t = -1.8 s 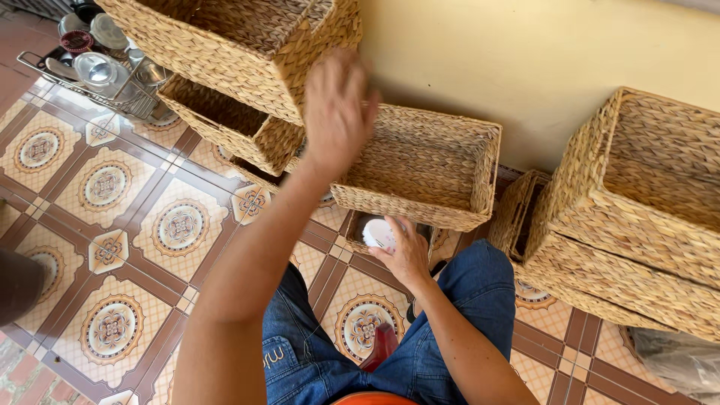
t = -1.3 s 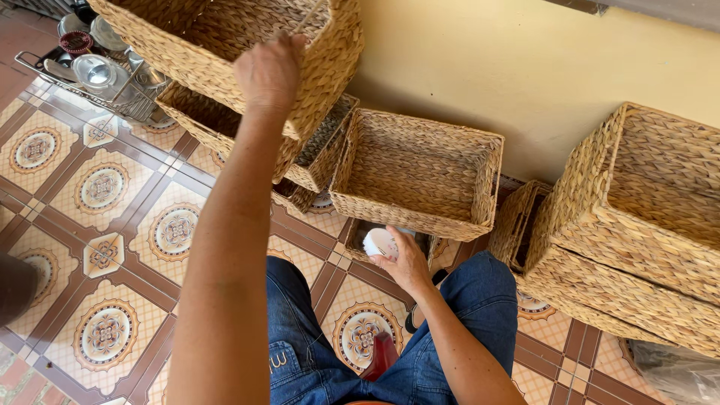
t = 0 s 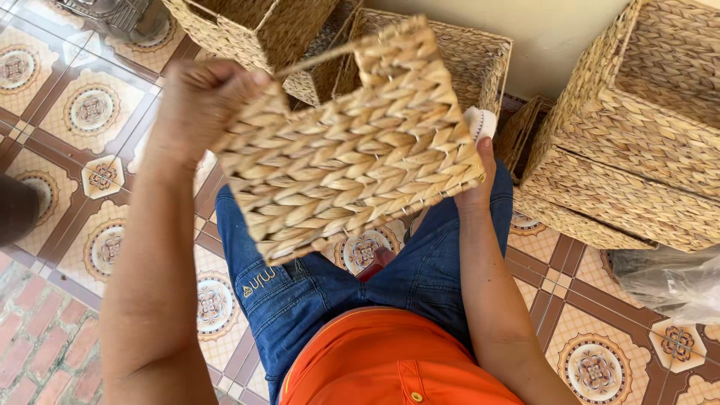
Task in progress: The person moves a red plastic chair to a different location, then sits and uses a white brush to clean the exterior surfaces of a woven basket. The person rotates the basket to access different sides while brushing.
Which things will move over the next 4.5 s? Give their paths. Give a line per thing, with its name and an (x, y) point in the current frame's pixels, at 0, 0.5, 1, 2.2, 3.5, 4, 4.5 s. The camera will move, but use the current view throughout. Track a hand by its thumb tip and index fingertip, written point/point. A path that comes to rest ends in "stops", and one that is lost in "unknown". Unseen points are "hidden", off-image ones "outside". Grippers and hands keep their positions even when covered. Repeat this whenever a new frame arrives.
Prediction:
woven basket with cut-out handles: (349, 152) (356, 198) (352, 195) (353, 193) stops
white oval scrub brush: (480, 126) (460, 131) (442, 136) (264, 213) (346, 195) (367, 210) (303, 254)
left hand: (261, 76)/(252, 100) (292, 140)/(282, 153) (305, 149)/(297, 156) (242, 148)/(274, 154) stops
right hand: (486, 137)/(466, 124) (452, 145)/(435, 134) (454, 139)/(439, 133) (276, 243)/(262, 192) (346, 220)/(346, 172) (370, 233)/(367, 188) (319, 273)/(298, 243)

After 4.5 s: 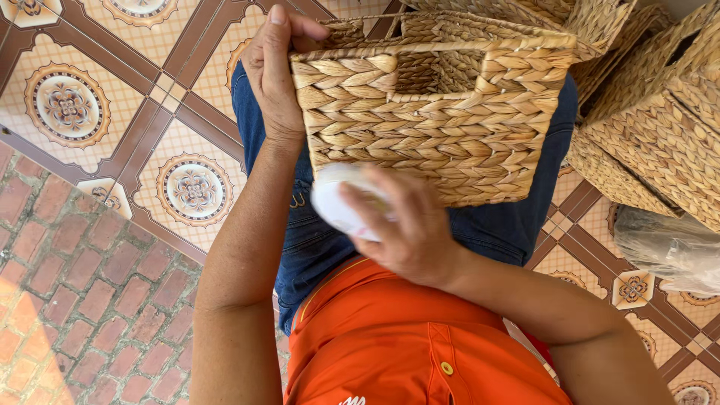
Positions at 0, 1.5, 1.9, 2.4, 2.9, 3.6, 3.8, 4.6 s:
white oval scrub brush: (351, 200) (495, 122) (316, 125) (471, 123) (432, 187) (322, 210) (472, 179) (566, 99)
right hand: (363, 222)/(353, 192) (465, 149)/(530, 96) (324, 161)/(329, 94) (451, 152)/(508, 99) (430, 213)/(444, 166) (345, 230)/(324, 193) (456, 203)/(484, 154) (516, 123)/(605, 66)

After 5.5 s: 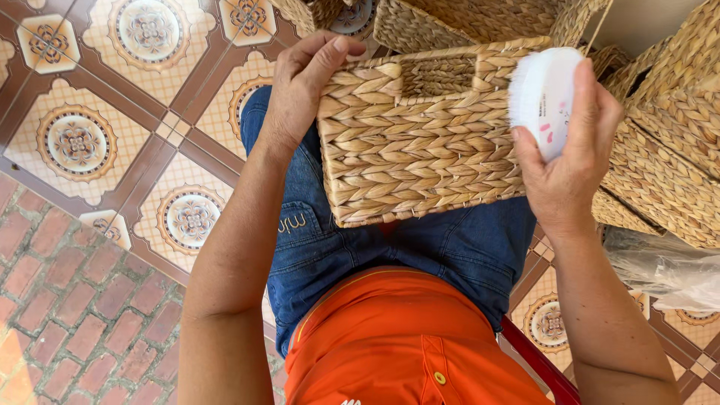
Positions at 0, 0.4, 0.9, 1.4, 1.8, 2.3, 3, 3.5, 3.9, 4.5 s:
white oval scrub brush: (546, 101) (308, 206) (510, 173) (431, 190) (398, 194) (523, 115) (558, 79) (509, 109) (472, 109) (537, 100)
left hand: (341, 41)/(358, 50) (327, 43)/(344, 54) (321, 44)/(342, 54) (309, 45)/(332, 59) (319, 48)/(339, 63) (310, 45)/(334, 61) (311, 41)/(335, 59) (310, 43)/(334, 60) (314, 45)/(337, 63) (312, 47)/(340, 64)
right hand: (502, 131)/(567, 77) (318, 235)/(317, 179) (478, 196)/(534, 151) (417, 219)/(447, 169) (388, 219)/(414, 167) (486, 144)/(551, 91) (502, 114)/(576, 63) (481, 139)/(546, 85) (461, 130)/(529, 72) (474, 135)/(542, 74)

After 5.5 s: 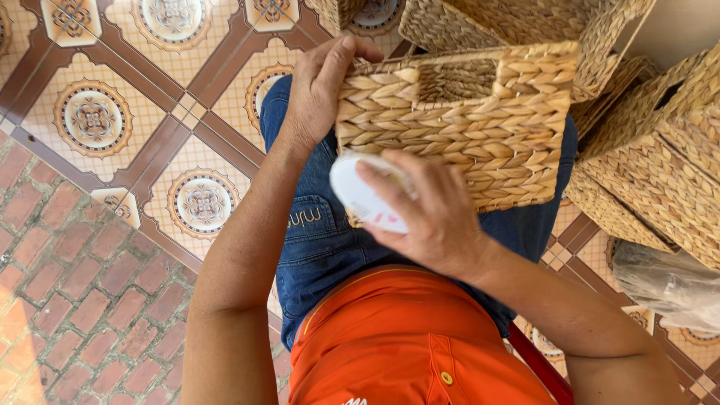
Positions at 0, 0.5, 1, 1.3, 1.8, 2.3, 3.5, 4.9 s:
woven basket with cut-out handles: (452, 129) (453, 132) (448, 136) (442, 135) (440, 134) (411, 145) (458, 55) (341, 58)
white oval scrub brush: (371, 192) (378, 202) (555, 178) (438, 206) (523, 189) (535, 181) (709, 84) (456, 146)
shallow rectangular woven basket: (518, 23) (518, 23) (518, 23) (518, 23) (518, 23) (518, 23) (518, 23) (528, 72)
left hand: (344, 39)/(372, 55) (348, 37)/(373, 54) (346, 45)/(368, 59) (341, 36)/(362, 55) (342, 33)/(360, 50) (559, 67)/(528, 49) outside/(241, 18) (116, 80)/(115, 66)
right hand: (380, 222)/(382, 167) (372, 230)/(389, 181) (515, 198)/(577, 163) (420, 229)/(458, 189) (490, 214)/(548, 172) (533, 190)/(558, 156) outside/(701, 61) (452, 142)/(474, 117)

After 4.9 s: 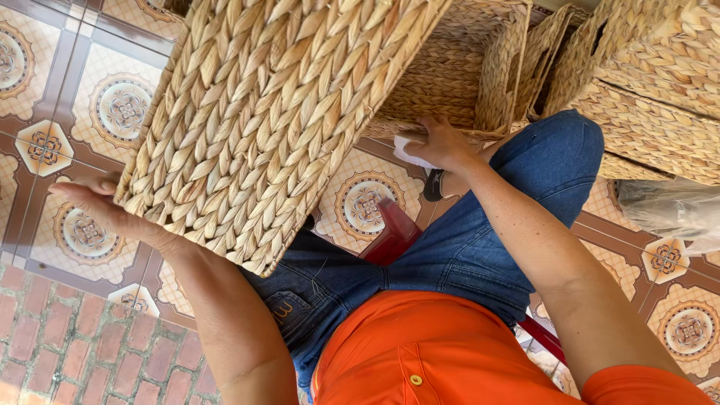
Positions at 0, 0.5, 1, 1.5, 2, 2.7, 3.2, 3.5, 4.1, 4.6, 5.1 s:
woven basket with cut-out handles: (276, 113) (364, 110) (354, 90) (338, 119) (361, 119) (386, 105) (376, 119) (385, 120) (377, 121) (383, 121) (383, 118)
white oval scrub brush: (414, 151) (572, 79) (212, 239) outside (268, 170) (266, 252) (544, 88) (402, 164) (557, 96) (321, 182) (412, 114)
shallow rectangular woven basket: (450, 68) outside stops
left hand: (78, 208)/(75, 196) (113, 172)/(158, 177) (152, 165)/(186, 176) (140, 165)/(177, 185) (144, 165)/(169, 187) (148, 101)/(177, 133) (174, 119)/(179, 151) (180, 102)/(186, 141) (160, 115)/(159, 150) (166, 116)/(162, 154) (180, 94)/(174, 133)
right hand: (408, 150)/(423, 119) (565, 80)/(585, 49) (244, 260)/(196, 213) outside (282, 198)/(256, 144) (282, 266)/(260, 226) (500, 114)/(566, 61) (392, 183)/(424, 144) (513, 125)/(584, 73) (328, 208)/(336, 151) (390, 143)/(436, 85)

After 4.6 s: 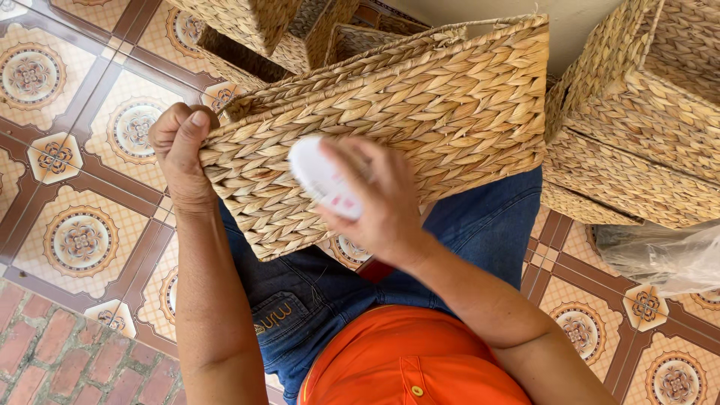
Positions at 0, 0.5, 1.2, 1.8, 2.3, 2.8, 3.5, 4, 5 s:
woven basket with cut-out handles: (382, 135) (383, 132) (383, 126) (400, 113) (383, 117) (393, 127) (384, 130) (379, 139) (419, 191)
white oval scrub brush: (327, 177) (408, 123) (532, 84) (547, 74) (521, 56) (519, 59) (521, 83) (540, 72) (579, 189)
red plastic chair: (377, 270) (377, 270) (377, 270) (377, 270) (387, 271) hidden hidden (399, 220) hidden
left hand: (201, 112)/(190, 146) (217, 95)/(205, 127) (219, 63)/(221, 98) (211, 238)/(209, 234) (231, 266)/(226, 267) (228, 255)/(222, 258) (222, 226)/(215, 229) (206, 150)/(200, 122) (275, 183)/(267, 136)
right hand: (330, 205)/(344, 146) (388, 150)/(428, 96) (516, 100)/(569, 53) (538, 95)/(572, 65) (518, 69)/(542, 44) (514, 64)/(540, 37) (522, 89)/(543, 66) (545, 80)/(568, 52) (568, 201)/(622, 178)

